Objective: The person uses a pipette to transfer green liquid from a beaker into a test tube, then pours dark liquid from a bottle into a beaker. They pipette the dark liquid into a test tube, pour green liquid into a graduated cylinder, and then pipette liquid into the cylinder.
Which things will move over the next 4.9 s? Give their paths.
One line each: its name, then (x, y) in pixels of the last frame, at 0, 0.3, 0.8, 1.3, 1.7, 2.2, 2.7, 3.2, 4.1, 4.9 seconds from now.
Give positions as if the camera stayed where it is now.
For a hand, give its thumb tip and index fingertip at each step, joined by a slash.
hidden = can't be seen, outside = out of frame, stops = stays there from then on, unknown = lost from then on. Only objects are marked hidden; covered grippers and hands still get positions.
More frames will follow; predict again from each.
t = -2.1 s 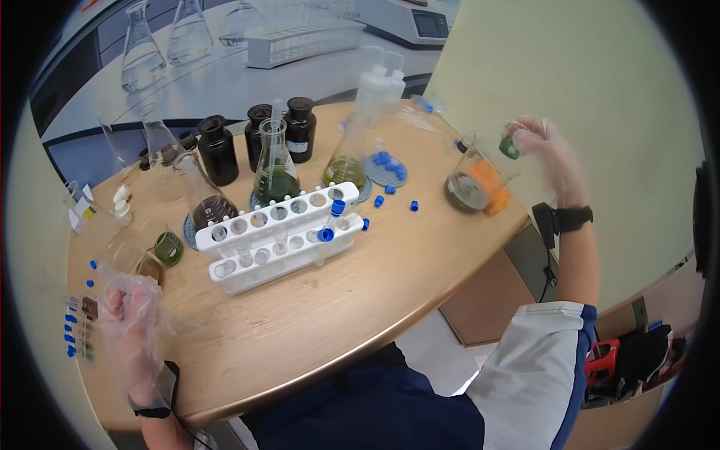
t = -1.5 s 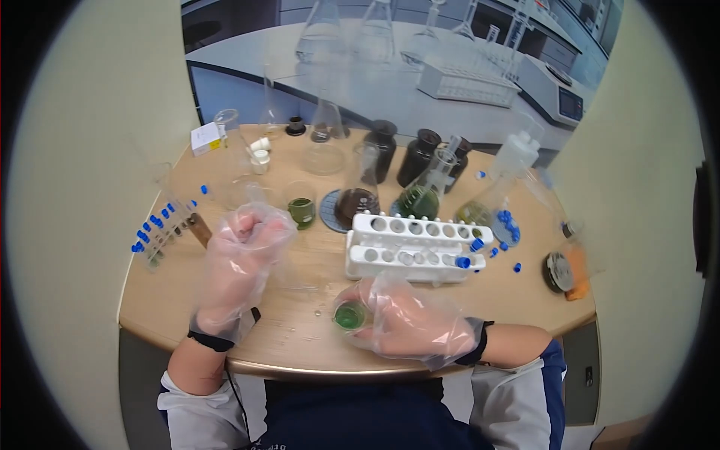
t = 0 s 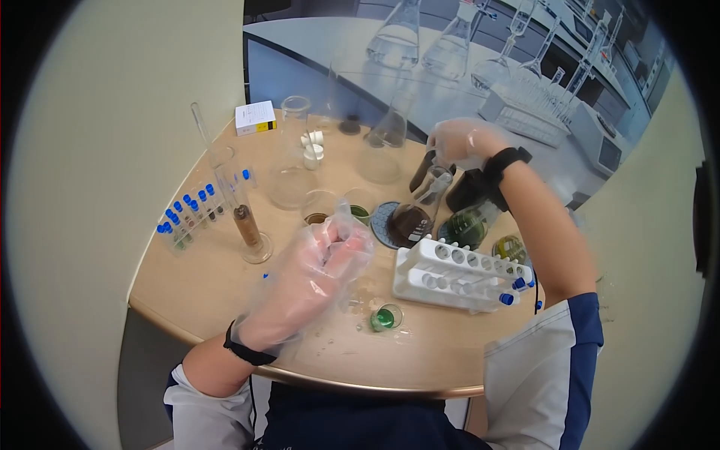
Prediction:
dark brown glass bottle: (426, 169) (434, 164) (493, 110) (518, 299) (460, 330) (451, 327) (447, 329) (448, 326) (456, 329) (435, 322)
clear plastic pipette: (351, 256) (337, 246) (342, 247) (348, 259) (354, 266) (355, 263) (355, 255) (354, 250) (356, 271) (350, 265)
left hand: (363, 244)/(366, 251) (350, 237)/(354, 236) (356, 233)/(359, 235) (365, 244)/(365, 246) (366, 243)/(365, 246) (363, 245)/(361, 244) (358, 244)/(355, 249) (355, 239)/(355, 245) (352, 229)/(362, 251) (348, 235)/(362, 253)
right hand: (454, 158)/(444, 149) (452, 153)/(448, 145) (507, 82)/(502, 68) (548, 288)/(555, 238) (469, 344)/(474, 300) (458, 342)/(465, 290) (473, 368)/(483, 309) (436, 357)/(437, 301) (442, 359)/(451, 310) (437, 349)/(433, 318)

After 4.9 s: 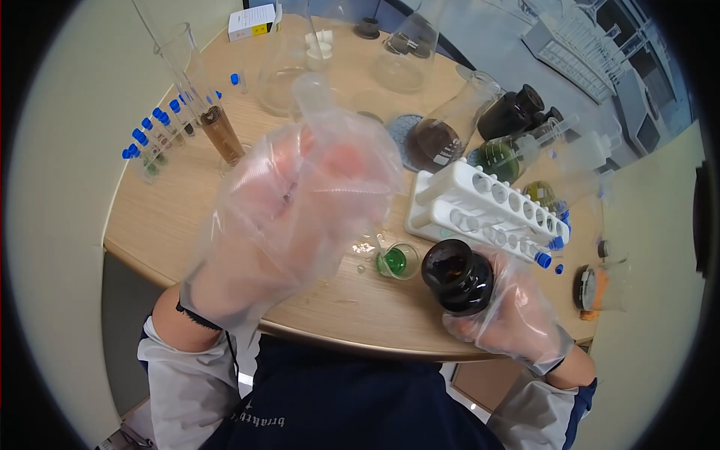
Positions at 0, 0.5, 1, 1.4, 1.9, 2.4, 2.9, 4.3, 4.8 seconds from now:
dark brown glass bottle: (459, 278) (452, 276) (451, 277) (451, 277) (452, 279) (566, 296) (554, 43) (460, 81) (469, 76)
clear plastic pipette: (352, 188) (347, 186) (345, 184) (343, 183) (343, 185) (348, 185) (337, 177) (298, 162) (305, 167)
left hand: (351, 133)/(373, 169) (361, 142)/(379, 178) (351, 129)/(378, 176) (352, 132)/(379, 177) (355, 137)/(378, 176) (348, 120)/(370, 159) (349, 131)/(362, 156) (312, 125)/(334, 158) (311, 130)/(336, 125)
right hand: (458, 316)/(457, 272) (454, 319)/(457, 265) (451, 322)/(453, 266) (451, 322)/(454, 267) (450, 323)/(451, 269) (523, 354)/(553, 238) (587, 87)/(555, 44) (460, 82)/(456, 89) (560, 100)/(549, 85)

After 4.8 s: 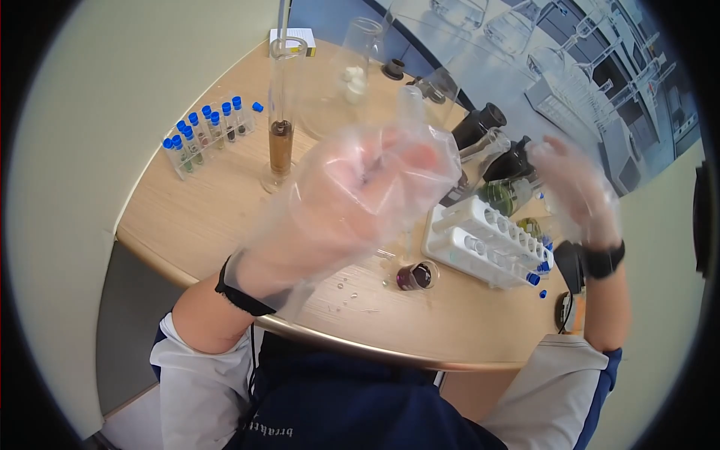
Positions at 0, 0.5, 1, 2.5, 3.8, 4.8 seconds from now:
small glass beaker: (416, 277) (416, 277) (416, 277) (532, 249) (498, 163) (501, 162)
clear plastic pipette: (407, 191) (506, 278) (562, 292) (640, 228) (622, 142) (550, 142)
left hand: (421, 167)/(430, 166) (503, 282)/(495, 261) (423, 288)/(420, 226) (561, 283)/(565, 240) (518, 161)/(524, 149) (528, 165)/(528, 146)
right hand: (554, 155)/(546, 141) (531, 318)/(527, 244) (593, 281)/(587, 261) unknown

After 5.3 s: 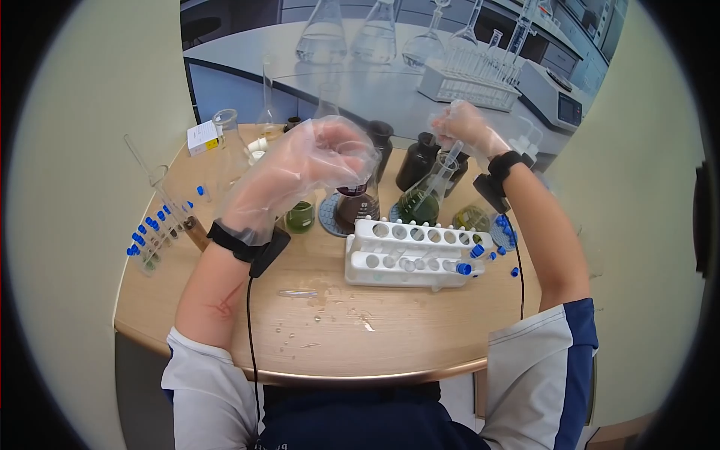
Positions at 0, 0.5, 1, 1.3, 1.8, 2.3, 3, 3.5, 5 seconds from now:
small glass beaker: (353, 179) (353, 181) (352, 183) (353, 183) (353, 190) (358, 217) stops
clear plastic pipette: (443, 127) (442, 128) (441, 128) (442, 125) (496, 82) (447, 141) (435, 153) (435, 145) (396, 153)
left hand: (356, 174)/(363, 150) (357, 176)/(364, 154) (356, 178)/(364, 155) (357, 183)/(362, 155) (352, 199)/(370, 170) (349, 228)/(372, 189) (351, 223)/(371, 189) (349, 221)/(372, 187) (348, 225)/(375, 195)
right hand: (436, 124)/(438, 124) (438, 126)/(440, 126) (431, 119)/(434, 124) (433, 113)/(438, 118) (535, 55)/(527, 52) (516, 83)/(511, 78) (493, 91)/(489, 86) (495, 84)/(481, 90) (409, 94)/(420, 102)

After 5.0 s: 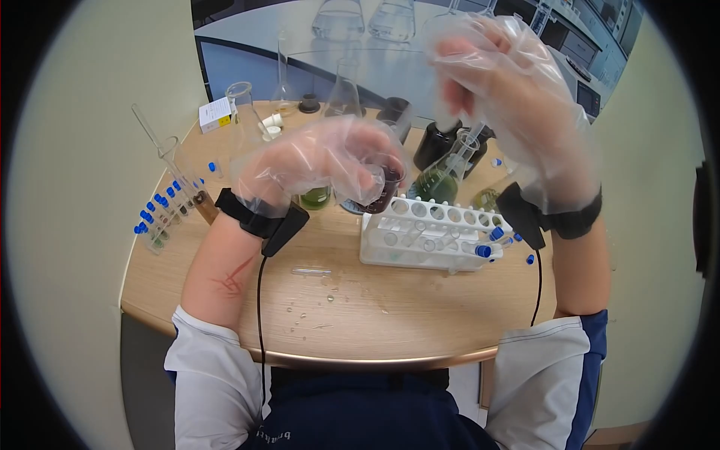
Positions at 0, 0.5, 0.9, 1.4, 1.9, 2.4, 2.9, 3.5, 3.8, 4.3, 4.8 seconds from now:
small glass beaker: (381, 187) (379, 188) (373, 178) (370, 159) (369, 159) (368, 160) (369, 165) (376, 171) stops
clear plastic pipette: (425, 120) (423, 123) (481, 60) (471, 94) (460, 111) (463, 109) (496, 75) (466, 103) (454, 109) (455, 109) (458, 104)
left hand: (370, 197)/(398, 168) (368, 198)/(396, 168) (374, 177)/(390, 156) (372, 154)/(386, 134) (374, 154)/(387, 135) (374, 156)/(386, 135) (373, 161)/(388, 139) (372, 173)/(392, 141) stops
right hand: (440, 59)/(451, 69) (432, 55)/(437, 64) (537, 9)/(534, 21) (476, 71)/(477, 78) (454, 103)/(462, 103) (458, 102)/(464, 106) (524, 51)/(521, 52) (534, 55)/(520, 61) (500, 59)/(502, 75) (516, 65)/(519, 64) (529, 59)/(520, 54)

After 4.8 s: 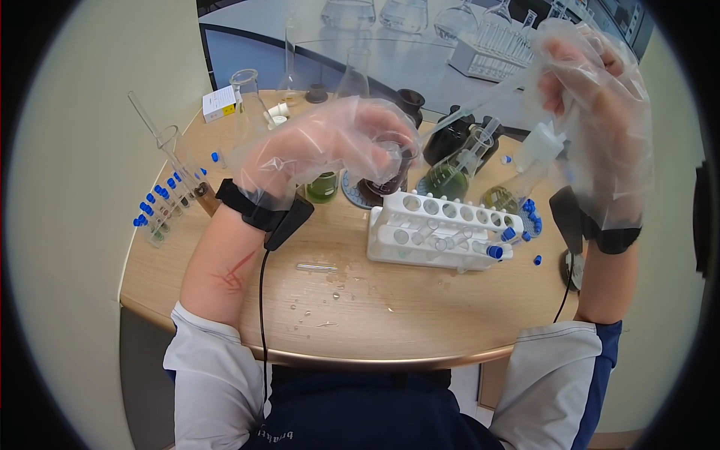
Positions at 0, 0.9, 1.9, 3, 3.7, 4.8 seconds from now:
clear plastic pipette: (481, 99) (450, 110) (440, 106) (479, 61) (478, 71) (475, 86)
left hand: (386, 173)/(407, 134) (387, 179)/(409, 145) (385, 179)/(409, 145) (386, 188)/(409, 159) (386, 186)/(410, 155) (389, 182)/(409, 154)
right hand: (558, 57)/(547, 51) (492, 70)/(491, 60) (473, 68)/(475, 61) outside (519, 2)/(518, 11) outside/(563, 49)

